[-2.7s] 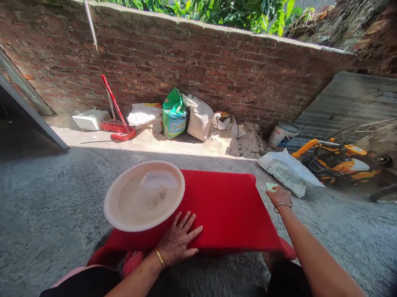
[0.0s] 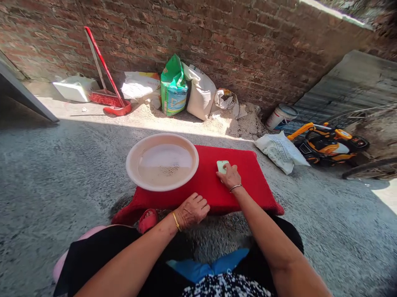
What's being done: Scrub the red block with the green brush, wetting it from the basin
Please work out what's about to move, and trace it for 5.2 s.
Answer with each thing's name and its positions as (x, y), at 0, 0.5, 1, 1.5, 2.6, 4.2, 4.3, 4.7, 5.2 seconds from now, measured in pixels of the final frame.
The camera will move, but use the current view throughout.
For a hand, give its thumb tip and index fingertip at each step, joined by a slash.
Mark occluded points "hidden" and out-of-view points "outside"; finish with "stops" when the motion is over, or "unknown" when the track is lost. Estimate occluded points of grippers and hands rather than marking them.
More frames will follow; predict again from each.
light green scrub brush: (223, 167) (247, 181) (199, 184) (188, 191) (185, 208) (207, 193) (199, 193) (210, 195) (205, 198)
left hand: (207, 209)/(205, 209) (146, 170)/(150, 167) (138, 165)/(138, 160) (138, 170)/(137, 163) (141, 171)/(140, 165) stops
right hand: (218, 172)/(223, 168) (242, 187)/(247, 183) (193, 187)/(199, 183) (191, 186)/(194, 185) (185, 203)/(187, 202) (208, 190)/(213, 188) (202, 191)/(207, 188) (213, 194)/(216, 192) (207, 196)/(211, 193)

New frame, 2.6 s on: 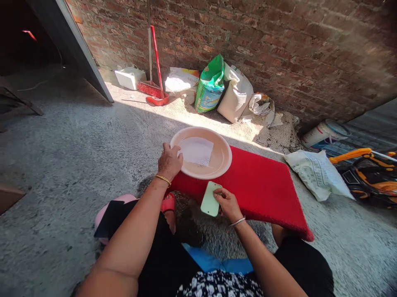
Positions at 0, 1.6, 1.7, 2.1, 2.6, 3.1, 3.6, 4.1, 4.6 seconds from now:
light green scrub brush: (212, 199) (234, 191) (228, 189) (237, 194) (233, 194) (239, 192) (253, 197) stops
left hand: (181, 154)/(180, 149) (181, 154)/(181, 150) (181, 154)/(181, 150) (182, 154)/(181, 149) (182, 155)/(181, 150) (202, 169)/(203, 159) (212, 201)/(205, 181) (222, 201)/(212, 182) (229, 203)/(226, 184)
right hand: (213, 194)/(213, 194) (237, 189)/(242, 188) (232, 187)/(236, 186) (241, 194)/(244, 193) (237, 193)/(239, 193) (242, 191)/(246, 191) (258, 195)/(257, 194) (260, 195)/(254, 194) (261, 197)/(254, 196)

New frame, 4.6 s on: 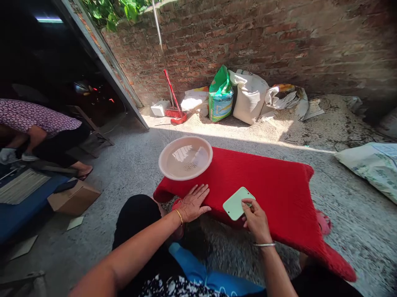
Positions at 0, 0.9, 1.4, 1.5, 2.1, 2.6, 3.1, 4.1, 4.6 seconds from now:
light green scrub brush: (238, 203) (247, 206) (276, 210) (282, 212) (292, 215) (288, 215) (299, 218) (293, 216) (295, 216)
left hand: (210, 206)/(211, 188) (203, 203)/(198, 186) (206, 208)/(200, 190) (203, 201)/(194, 186) (211, 198)/(200, 184) (230, 214)/(223, 192) (285, 272)/(277, 227) (220, 205)/(216, 189) (243, 228)/(238, 202)
right hand: (243, 202)/(241, 201) (253, 205)/(253, 203) (283, 210)/(283, 208) (290, 212)/(290, 210) (301, 216)/(300, 215) (297, 215)/(297, 213) (308, 218)/(308, 216) (302, 216)/(303, 215) (302, 217)/(303, 215)

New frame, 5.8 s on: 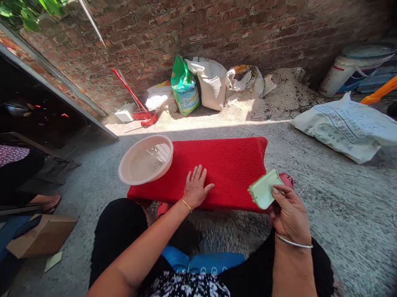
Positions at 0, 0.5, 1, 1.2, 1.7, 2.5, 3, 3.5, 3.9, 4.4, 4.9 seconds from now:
light green scrub brush: (265, 189) (262, 190) (241, 192) (239, 189) (218, 182) (258, 190) (270, 204) (219, 176) (211, 170) (218, 168) (286, 177)
left hand: (213, 186)/(206, 171) (266, 258)/(270, 240) (198, 233)/(198, 232) (200, 228)/(199, 227) (176, 204)/(182, 193) (175, 200)/(177, 186) (177, 200)/(181, 183) (178, 201)/(182, 183) (175, 199)/(181, 185) stops
right hand: (272, 188)/(275, 187) (269, 189)/(272, 187) (245, 186)/(249, 183) (231, 186)/(246, 183) (211, 186)/(219, 177) (248, 195)/(257, 189) (261, 212)/(269, 203) (214, 186)/(219, 177) (210, 181)/(212, 171) (214, 178)/(218, 170) (277, 183)/(286, 179)

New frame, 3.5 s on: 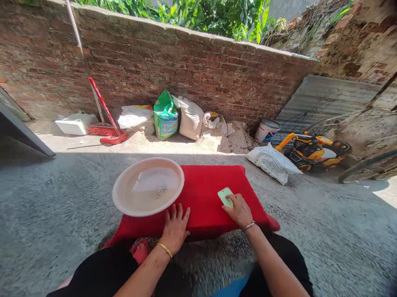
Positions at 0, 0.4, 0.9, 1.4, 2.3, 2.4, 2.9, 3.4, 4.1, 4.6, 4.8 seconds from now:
light green scrub brush: (226, 196) (216, 192) (223, 189) (267, 193) (230, 182) (249, 183) (205, 175) (238, 177) (256, 196) (221, 180) (194, 170)
left hand: (185, 230)/(188, 209) (182, 229)/(187, 211) (181, 228)/(188, 211) (182, 227)/(188, 211) (183, 225)/(188, 211) (183, 224)/(188, 211) (184, 222)/(188, 211) (183, 221)/(188, 211) (196, 216)/(198, 198) (176, 203)/(176, 189) (175, 204)/(177, 193)
right hand: (224, 206)/(225, 198) (217, 202)/(216, 193) (221, 199)/(223, 191) (263, 198)/(266, 194) (229, 189)/(230, 183) (246, 189)/(249, 185) (202, 182)/(205, 178) (236, 182)/(239, 178) (253, 202)/(255, 197) (219, 187)/(220, 182) (193, 176)/(194, 171)

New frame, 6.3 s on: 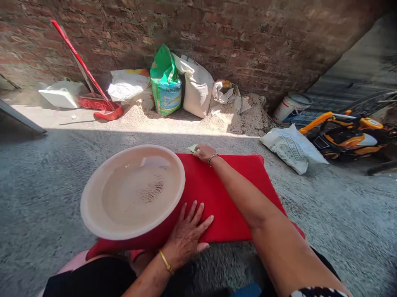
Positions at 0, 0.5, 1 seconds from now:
light green scrub brush: (194, 149) (272, 159) (274, 171)
left hand: (204, 245)/(213, 217) (208, 234)/(214, 210) (208, 236)/(212, 213)
right hand: (195, 153)/(197, 150) (269, 163)/(272, 161) (271, 178)/(272, 174)

